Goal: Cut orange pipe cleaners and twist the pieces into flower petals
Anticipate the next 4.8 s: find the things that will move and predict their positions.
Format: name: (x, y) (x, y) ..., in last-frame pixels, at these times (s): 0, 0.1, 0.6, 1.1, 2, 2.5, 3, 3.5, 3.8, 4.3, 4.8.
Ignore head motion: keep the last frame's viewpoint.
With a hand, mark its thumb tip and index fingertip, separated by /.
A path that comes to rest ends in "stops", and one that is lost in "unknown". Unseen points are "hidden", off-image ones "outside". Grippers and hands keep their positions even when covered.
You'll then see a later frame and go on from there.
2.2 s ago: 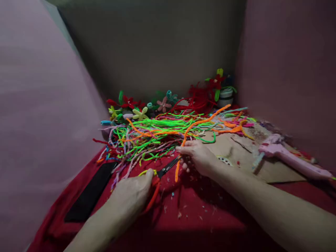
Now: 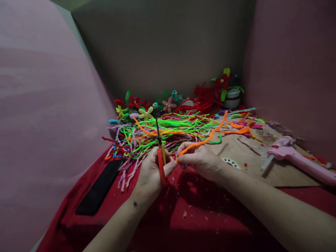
red and yellow handled scissors: (161, 148) (161, 148) (153, 145) (156, 175) (156, 179) (156, 179) (152, 175) (156, 181) (156, 180) (150, 172) (159, 151)
orange pipe cleaner: (209, 139) (207, 139) (209, 141) (208, 141) (207, 141) (206, 142) (207, 141) (206, 143) (206, 143) (207, 143) (212, 146)
left hand: (180, 162)/(170, 159) (179, 161)/(169, 159) (172, 157)/(166, 156) (150, 188)/(151, 190) (149, 188)/(147, 195) (149, 192)/(147, 196) (145, 182)/(146, 189) (148, 190)/(148, 197) (148, 191)/(148, 198) (154, 185)/(151, 190) (176, 164)/(167, 162)
right hand: (179, 161)/(180, 158) (179, 159)/(181, 156) (182, 156)/(184, 154) (180, 156)/(182, 154) (179, 161)/(183, 155) (179, 161)/(183, 156) (181, 163)/(185, 156) (179, 164)/(182, 159) (179, 163)/(182, 159) (179, 164)/(184, 159) (175, 165)/(174, 162)

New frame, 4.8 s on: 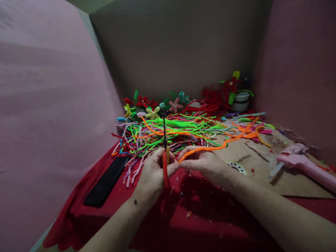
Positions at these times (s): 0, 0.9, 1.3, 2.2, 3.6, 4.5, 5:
red and yellow handled scissors: (165, 149) (168, 156) (165, 168) (161, 170) (162, 172) (167, 170) (170, 166)
orange pipe cleaner: (219, 148) (202, 138) (213, 127) (209, 131) (204, 134) (214, 138) (219, 136)
left hand: (182, 163)/(173, 161) (181, 163)/(173, 161) (156, 177)/(157, 180) (145, 177)/(149, 181) (149, 180)/(151, 184) (155, 179)/(159, 184) (161, 177)/(163, 179)
right hand: (181, 164)/(180, 161) (182, 161)/(183, 165) (185, 152)/(184, 155) (184, 151)/(185, 155) (184, 152)/(187, 156) (186, 153)/(187, 155) (189, 150)/(189, 152)

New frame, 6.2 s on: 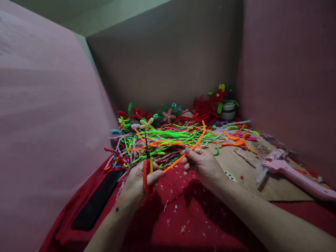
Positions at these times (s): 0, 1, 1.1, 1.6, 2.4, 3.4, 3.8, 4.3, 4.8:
red and yellow handled scissors: (148, 158) (163, 153) (173, 150) (175, 159) (172, 158) (173, 157) (171, 158) (172, 159) (161, 147)
orange pipe cleaner: (192, 149) (193, 142) (192, 141) (191, 149) (181, 171) (209, 185) (206, 185) (216, 189) (229, 186)
left hand: (164, 171)/(158, 170) (170, 166)/(167, 160) (179, 162)/(175, 160) (169, 172)/(166, 172) (182, 175)/(178, 187) (162, 163)/(165, 164) (159, 162)/(163, 165) (162, 166)/(166, 166) (178, 160)/(174, 155)
right hand: (186, 148)/(184, 154) (188, 147)/(190, 151) (187, 148)/(188, 151) (203, 134)/(207, 135) (203, 132)/(202, 132) (192, 145)/(191, 151) (192, 146)/(191, 150) (191, 145)/(191, 152) (186, 154)/(185, 158)

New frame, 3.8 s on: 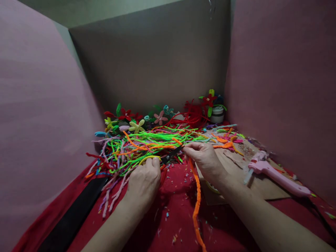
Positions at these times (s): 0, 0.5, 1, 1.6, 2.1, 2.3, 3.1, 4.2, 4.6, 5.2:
red and yellow handled scissors: (163, 162) (164, 163) (153, 152) (151, 153) (153, 154) (156, 156) (164, 165) (166, 175) stops
orange pipe cleaner: (198, 190) (209, 193) (221, 190) (208, 207) (204, 206) (205, 205) (207, 202) (189, 195) (180, 175) (178, 164)
left hand: (150, 168)/(154, 170) (153, 171)/(157, 172) (170, 165)/(166, 160) (168, 163)/(164, 163) (165, 162)/(164, 165) (162, 165)/(159, 166) (153, 174)/(157, 173) (162, 179)/(158, 178) (183, 181)/(191, 179) (172, 157)/(173, 161)
right hand: (185, 150)/(183, 154) (183, 149)/(183, 156) (179, 158)/(177, 163) (170, 171)/(170, 175) (171, 169)/(169, 171) (174, 161)/(174, 164) (181, 156)/(181, 158) (192, 142)/(196, 144) (194, 141)/(198, 142) (184, 147)/(179, 149)

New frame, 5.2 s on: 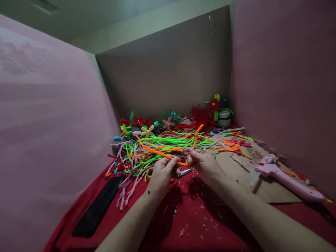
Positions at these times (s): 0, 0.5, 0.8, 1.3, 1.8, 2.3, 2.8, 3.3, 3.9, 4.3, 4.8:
orange pipe cleaner: (184, 165) (178, 151) (171, 155) (170, 155) (169, 154) (168, 154) (165, 157) (171, 147) (170, 154) (173, 155) (175, 155)
left hand: (179, 157)/(180, 161) (186, 152)/(187, 155) (177, 152)/(180, 157) (172, 150)/(173, 152) (171, 149)/(170, 151) (169, 147)/(170, 152) (162, 146)/(162, 149) (180, 158)/(182, 159) (176, 155)/(174, 156) (178, 156)/(178, 159) (181, 157)/(180, 162)
right hand: (189, 149)/(185, 151) (182, 159)/(185, 169) (181, 162)/(179, 167) (180, 165)/(183, 165) (180, 165)/(182, 165) (179, 166)/(179, 164) (175, 169)/(178, 171) (181, 162)/(182, 164) (176, 167)/(175, 174) (180, 164)/(176, 169) (180, 166)/(179, 169)

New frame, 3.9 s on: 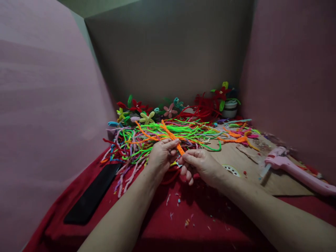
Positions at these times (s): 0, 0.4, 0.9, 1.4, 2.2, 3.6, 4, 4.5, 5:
orange pipe cleaner: (175, 141) (179, 142) (181, 142) (181, 139) (181, 147) (181, 147) (185, 153) (185, 158) (187, 157)
left hand: (181, 142)/(179, 143) (184, 144)/(183, 147) (188, 145)/(186, 150) (187, 147)/(187, 148) (184, 154)/(182, 159) (187, 151)/(185, 152) (185, 158)/(182, 163) (184, 154)/(183, 159) (189, 150)/(185, 154)
right hand: (181, 156)/(180, 163) (186, 152)/(181, 157) (185, 155)/(184, 158) (188, 148)/(188, 153) (188, 157)/(188, 163) (187, 151)/(185, 155) (190, 151)/(180, 147) (187, 157)/(184, 160) (188, 159)/(186, 159)

